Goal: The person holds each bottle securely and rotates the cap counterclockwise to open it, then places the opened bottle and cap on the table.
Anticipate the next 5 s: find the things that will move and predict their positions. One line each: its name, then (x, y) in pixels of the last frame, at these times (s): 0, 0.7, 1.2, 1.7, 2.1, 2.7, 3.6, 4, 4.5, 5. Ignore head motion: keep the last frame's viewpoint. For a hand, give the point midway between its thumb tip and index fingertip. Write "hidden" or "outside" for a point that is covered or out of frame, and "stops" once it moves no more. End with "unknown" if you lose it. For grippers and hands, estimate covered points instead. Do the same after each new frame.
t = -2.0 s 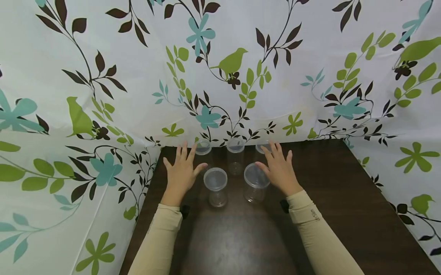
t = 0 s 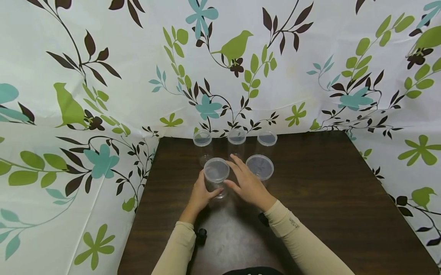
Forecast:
narrow clear plastic jar: (218, 183) (220, 186) (222, 190) (224, 192) (225, 194) (224, 197) (227, 201) (223, 195) stops
small translucent lid: (216, 170) (221, 172) (223, 174) (227, 176) (227, 178) (226, 181) (228, 183) (224, 178) stops
left hand: (213, 180) (216, 181) (218, 184) (222, 186) (223, 187) (221, 191) (225, 195) (220, 189) stops
right hand: (223, 173) (219, 176) (224, 176) (223, 176) (222, 179) (221, 181) (220, 185) (219, 179) stops

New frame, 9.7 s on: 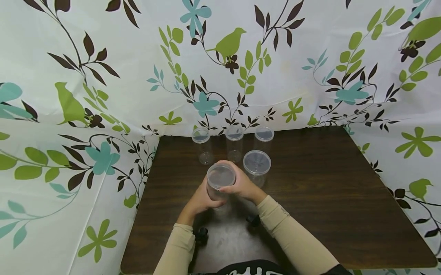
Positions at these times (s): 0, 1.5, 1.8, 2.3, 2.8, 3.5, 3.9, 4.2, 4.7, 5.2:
narrow clear plastic jar: (221, 192) (219, 186) (219, 186) (221, 193) (221, 193) (214, 181) (215, 181) (217, 185) (219, 195) (218, 191)
small translucent lid: (221, 176) (221, 170) (221, 171) (222, 176) (221, 173) (215, 165) (217, 166) (217, 168) (218, 175) (217, 173)
left hand: (218, 186) (217, 181) (217, 182) (219, 187) (219, 186) (213, 178) (212, 178) (214, 181) (217, 189) (216, 185)
right hand: (215, 177) (217, 168) (216, 170) (215, 176) (222, 169) (218, 168) (214, 166) (215, 168) (214, 176) (219, 171)

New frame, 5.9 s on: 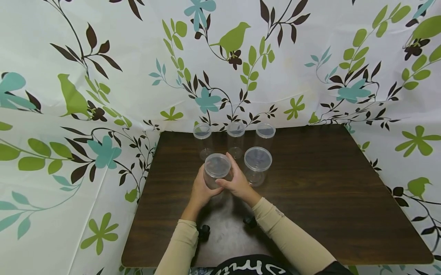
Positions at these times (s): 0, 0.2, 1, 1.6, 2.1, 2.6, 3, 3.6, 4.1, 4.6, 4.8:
narrow clear plastic jar: (216, 180) (218, 181) (221, 193) (221, 194) (215, 184) (219, 183) (219, 189) (223, 197) (223, 195) (220, 194) (221, 192)
small translucent lid: (218, 165) (219, 166) (222, 173) (222, 173) (216, 167) (221, 167) (221, 171) (225, 178) (226, 176) (232, 166) (234, 165)
left hand: (214, 176) (215, 176) (220, 186) (220, 187) (213, 179) (216, 178) (218, 183) (223, 190) (222, 189) stops
right hand: (218, 166) (217, 166) (217, 174) (221, 171) (219, 169) (218, 168) (216, 172) (222, 177) (224, 172) (232, 168) (235, 165)

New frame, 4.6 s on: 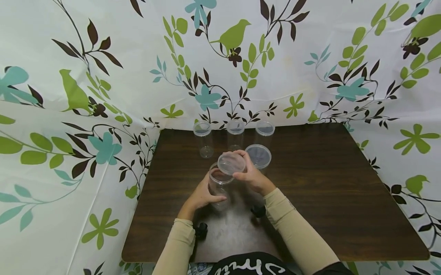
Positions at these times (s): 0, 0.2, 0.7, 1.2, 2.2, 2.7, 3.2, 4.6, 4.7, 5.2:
narrow clear plastic jar: (220, 190) (220, 188) (220, 186) (220, 185) (219, 181) (217, 175) (213, 170) (212, 166) stops
small translucent lid: (232, 163) (234, 162) (244, 170) (256, 199) (282, 174) (282, 177) stops
left hand: (222, 186) (221, 184) (220, 181) (219, 180) (218, 178) (215, 173) (212, 167) (221, 195) (228, 198) (245, 173)
right hand: (232, 165) (234, 161) (238, 169) (252, 202) (280, 176) stops

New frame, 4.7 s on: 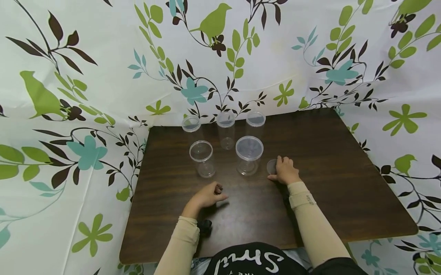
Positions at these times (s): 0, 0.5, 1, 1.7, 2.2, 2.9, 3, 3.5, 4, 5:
wide clear plastic jar: (248, 160) (248, 160) (252, 162) (241, 178) (242, 177) (242, 176) (242, 178) (244, 183) (238, 170) (244, 187)
large translucent lid: (249, 147) (249, 147) (252, 148) (242, 160) (244, 159) (244, 157) (245, 158) (244, 161) (240, 154) (247, 163)
left hand: (222, 193) (238, 166) (249, 157) (237, 170) (241, 171) (241, 170) (242, 172) (241, 173) (236, 167) (243, 176)
right hand: (274, 168) (274, 170) (274, 170) (254, 160) (243, 160) (245, 157) (245, 159) (246, 157) (246, 153) (249, 162)

